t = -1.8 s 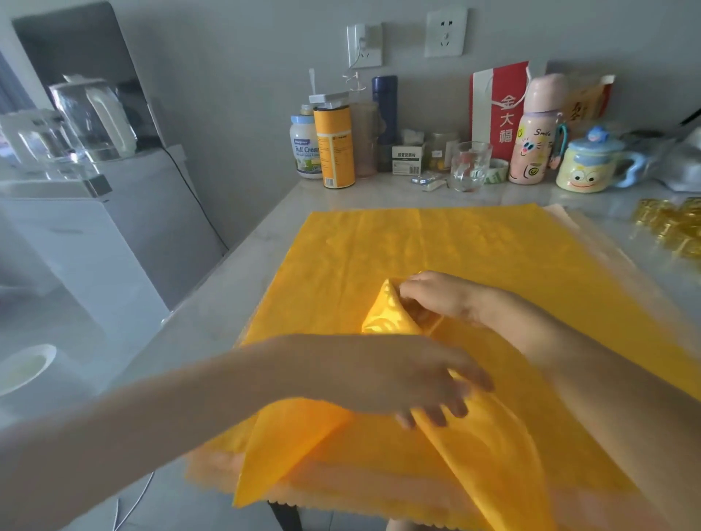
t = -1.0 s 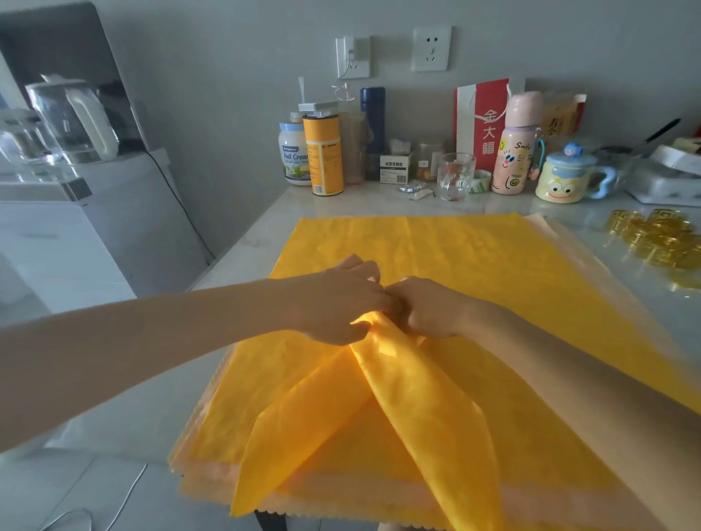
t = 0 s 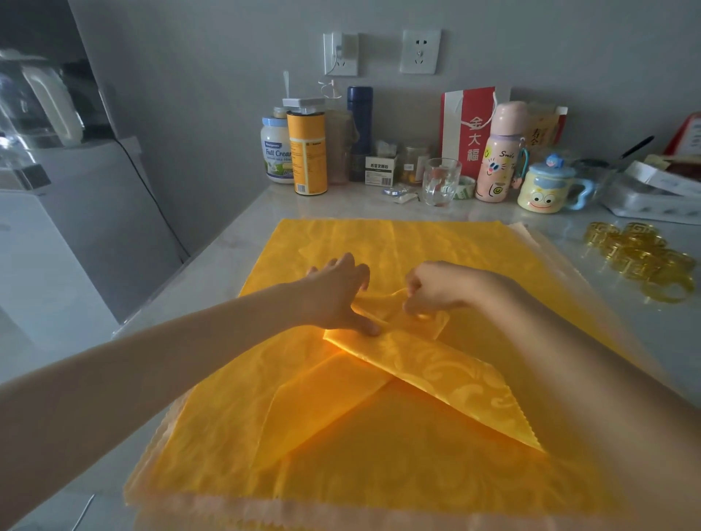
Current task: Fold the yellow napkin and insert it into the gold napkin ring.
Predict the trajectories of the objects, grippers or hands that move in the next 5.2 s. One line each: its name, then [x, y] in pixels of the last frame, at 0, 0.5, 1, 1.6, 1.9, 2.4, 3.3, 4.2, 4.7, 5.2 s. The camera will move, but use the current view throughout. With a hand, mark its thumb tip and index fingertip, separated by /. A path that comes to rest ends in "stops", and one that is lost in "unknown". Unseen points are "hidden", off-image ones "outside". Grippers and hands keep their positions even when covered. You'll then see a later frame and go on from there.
yellow napkin folded into a bow: [389, 348] [425, 356] [420, 371] [433, 365] [446, 371] [433, 373] [452, 376] [434, 359] stops
gold napkin ring: hidden hidden outside outside outside [700, 392] hidden [545, 393] [536, 391] [524, 395]
left hand: [383, 328]/[371, 285] [417, 332]/[416, 277] [417, 340]/[418, 337] [505, 393]/[432, 332] [507, 394]/[434, 335] [516, 403]/[493, 371] [525, 446]/[527, 390] [511, 389]/[516, 394] [525, 391]/[519, 393] [510, 395]/[513, 380]
right hand: [404, 308]/[414, 307] [461, 329]/[450, 309] [428, 361]/[416, 342] [691, 402]/[668, 381] outside outside/[683, 345] [589, 440]/[590, 461] [546, 403]/[533, 388] [527, 394]/[531, 349] [515, 396]/[518, 366]

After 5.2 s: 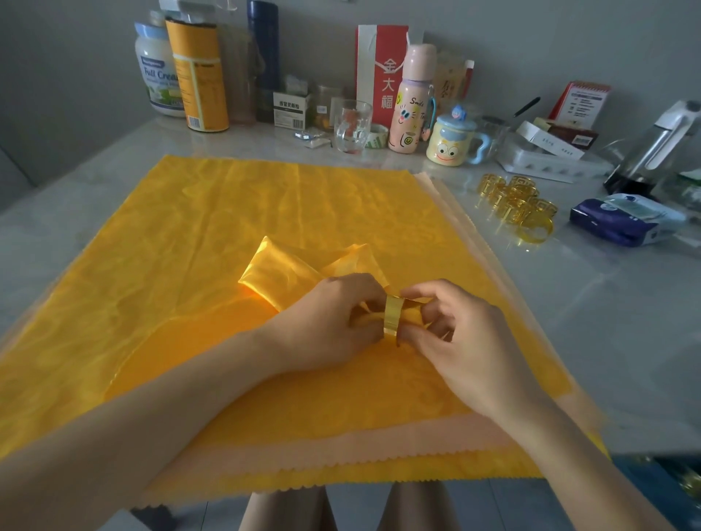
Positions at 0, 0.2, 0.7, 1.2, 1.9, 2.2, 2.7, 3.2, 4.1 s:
gold napkin ring: [392, 317] [394, 319] [363, 306] [329, 294] [299, 265] [294, 273] [287, 268] [290, 270] [324, 263]
left hand: [390, 323]/[394, 310] [403, 347]/[416, 274] [369, 334]/[396, 275] [339, 327]/[375, 267] [318, 297]/[346, 246] [313, 306]/[343, 262] [308, 309]/[336, 264] [309, 301]/[344, 240] [321, 311]/[332, 250]
right hand: [393, 323]/[394, 293] [394, 317]/[398, 290] [401, 319]/[403, 309] [360, 324]/[371, 296] [366, 275]/[343, 277] [364, 301]/[343, 296] [346, 326]/[379, 342] [353, 247]/[355, 218] [319, 257]/[340, 259]

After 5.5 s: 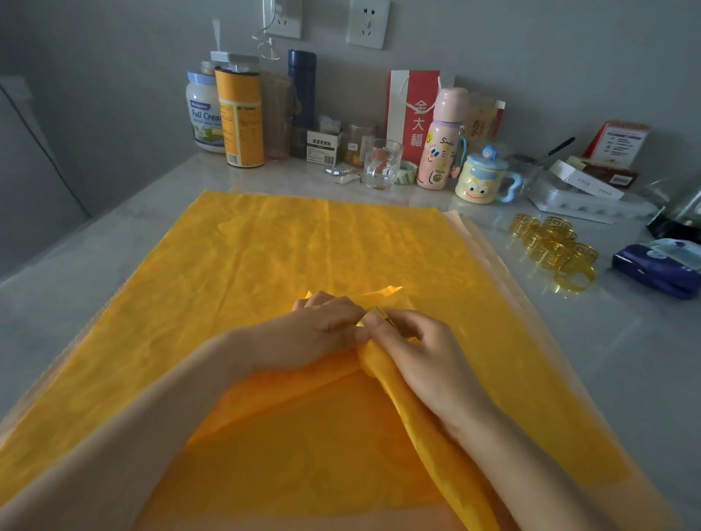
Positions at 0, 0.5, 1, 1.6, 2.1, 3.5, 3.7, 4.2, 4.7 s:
yellow napkin folded into a bow: [367, 353] [375, 346] [380, 352] [375, 350] [378, 349] [364, 340] stops
gold napkin ring: [372, 320] [380, 326] [388, 341] [383, 332] [385, 329] [377, 314] [376, 311] [373, 305] hidden
left hand: [371, 331]/[381, 328] [384, 332]/[378, 335] [392, 358]/[376, 299] [392, 349]/[387, 345] [387, 340]/[390, 344] [372, 321]/[374, 331] [374, 318]/[369, 327] [370, 309]/[366, 292] [379, 352]/[404, 298]
right hand: [366, 311]/[362, 316] [393, 301]/[382, 294] [371, 289]/[384, 284] [362, 273]/[382, 261] [354, 293]/[365, 292] [375, 356]/[363, 369] [394, 327]/[382, 343] [376, 307]/[379, 338] [383, 326]/[389, 338]

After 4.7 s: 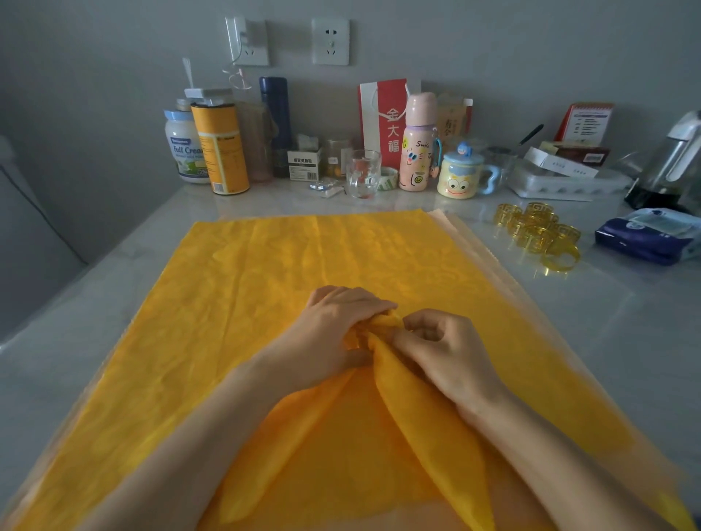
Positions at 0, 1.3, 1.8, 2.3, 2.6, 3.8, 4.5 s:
yellow napkin folded into a bow: [367, 345] [354, 339] [366, 345] [384, 344] [383, 346] [362, 350] [364, 347]
gold napkin ring: hidden [375, 326] [374, 328] [374, 319] [367, 329] [358, 322] [363, 323]
left hand: [383, 357]/[399, 301] [351, 353]/[339, 315] [377, 332]/[340, 342] [396, 345]/[382, 289] [387, 344]/[382, 285] [369, 367]/[353, 299] [369, 368]/[348, 316]
right hand: [383, 331]/[390, 342] [350, 352]/[344, 303] [365, 355]/[358, 303] [399, 345]/[414, 330] [406, 310]/[423, 312] [353, 368]/[357, 327] [355, 347]/[352, 295]

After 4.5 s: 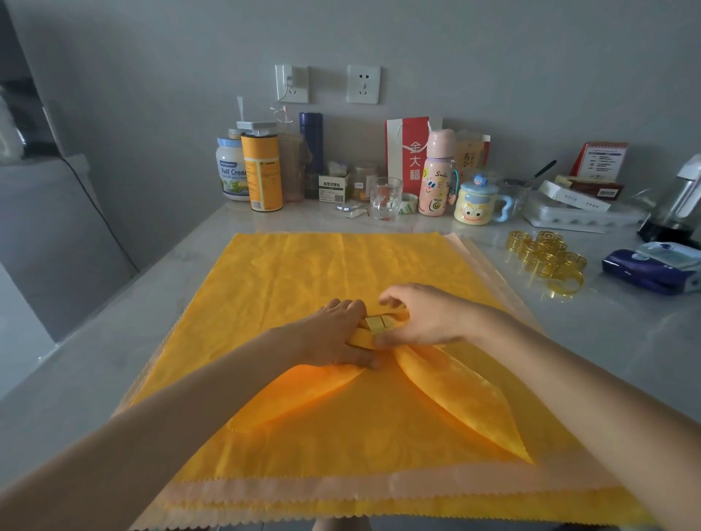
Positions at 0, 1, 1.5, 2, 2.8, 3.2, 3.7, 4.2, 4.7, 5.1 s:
yellow napkin folded into a bow: [378, 345] [385, 343] [388, 344] [377, 344] [387, 350] [386, 352] [351, 335] [225, 257] [244, 209] [257, 213]
gold napkin ring: [379, 323] [387, 321] [390, 324] [378, 330] [392, 331] [391, 336] [353, 316] [225, 244] [242, 201] [253, 208]
left hand: [382, 362]/[366, 318] [394, 333]/[399, 321] [398, 343]/[400, 312] [366, 324]/[361, 317] [381, 349]/[378, 323] [409, 329]/[383, 328] [361, 317]/[353, 324] [231, 235]/[224, 256] [226, 202]/[220, 207] [228, 208]/[217, 203]
right hand: [371, 342]/[370, 300] [391, 335]/[393, 315] [398, 299]/[401, 299] [380, 328]/[369, 302] [399, 364]/[400, 292] [445, 371]/[452, 344] [391, 307]/[401, 288] [244, 244]/[242, 258] [249, 200]/[257, 211] [269, 206]/[289, 201]

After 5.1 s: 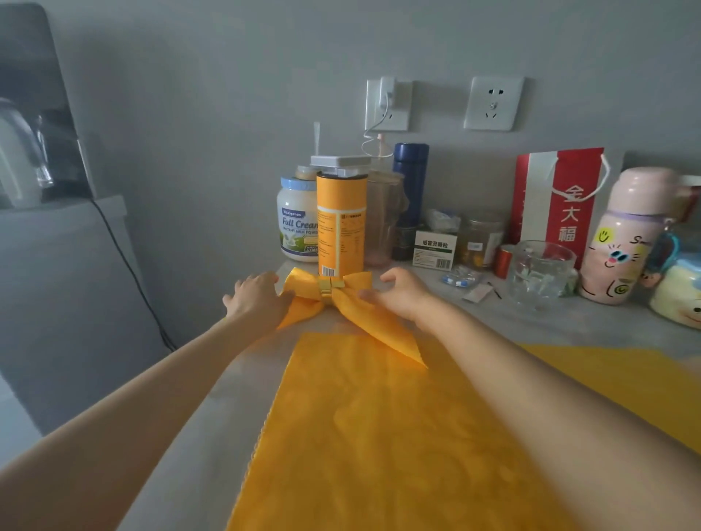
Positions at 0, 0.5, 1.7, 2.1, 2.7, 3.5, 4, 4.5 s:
yellow napkin folded into a bow: [333, 296] [330, 312] stops
yellow patterned square napkin: [482, 460] [482, 460] [487, 498] [508, 516] outside [440, 464] outside outside
left hand: [289, 286]/[274, 274] outside unknown
right hand: [354, 287]/[380, 274] outside/[557, 524] unknown

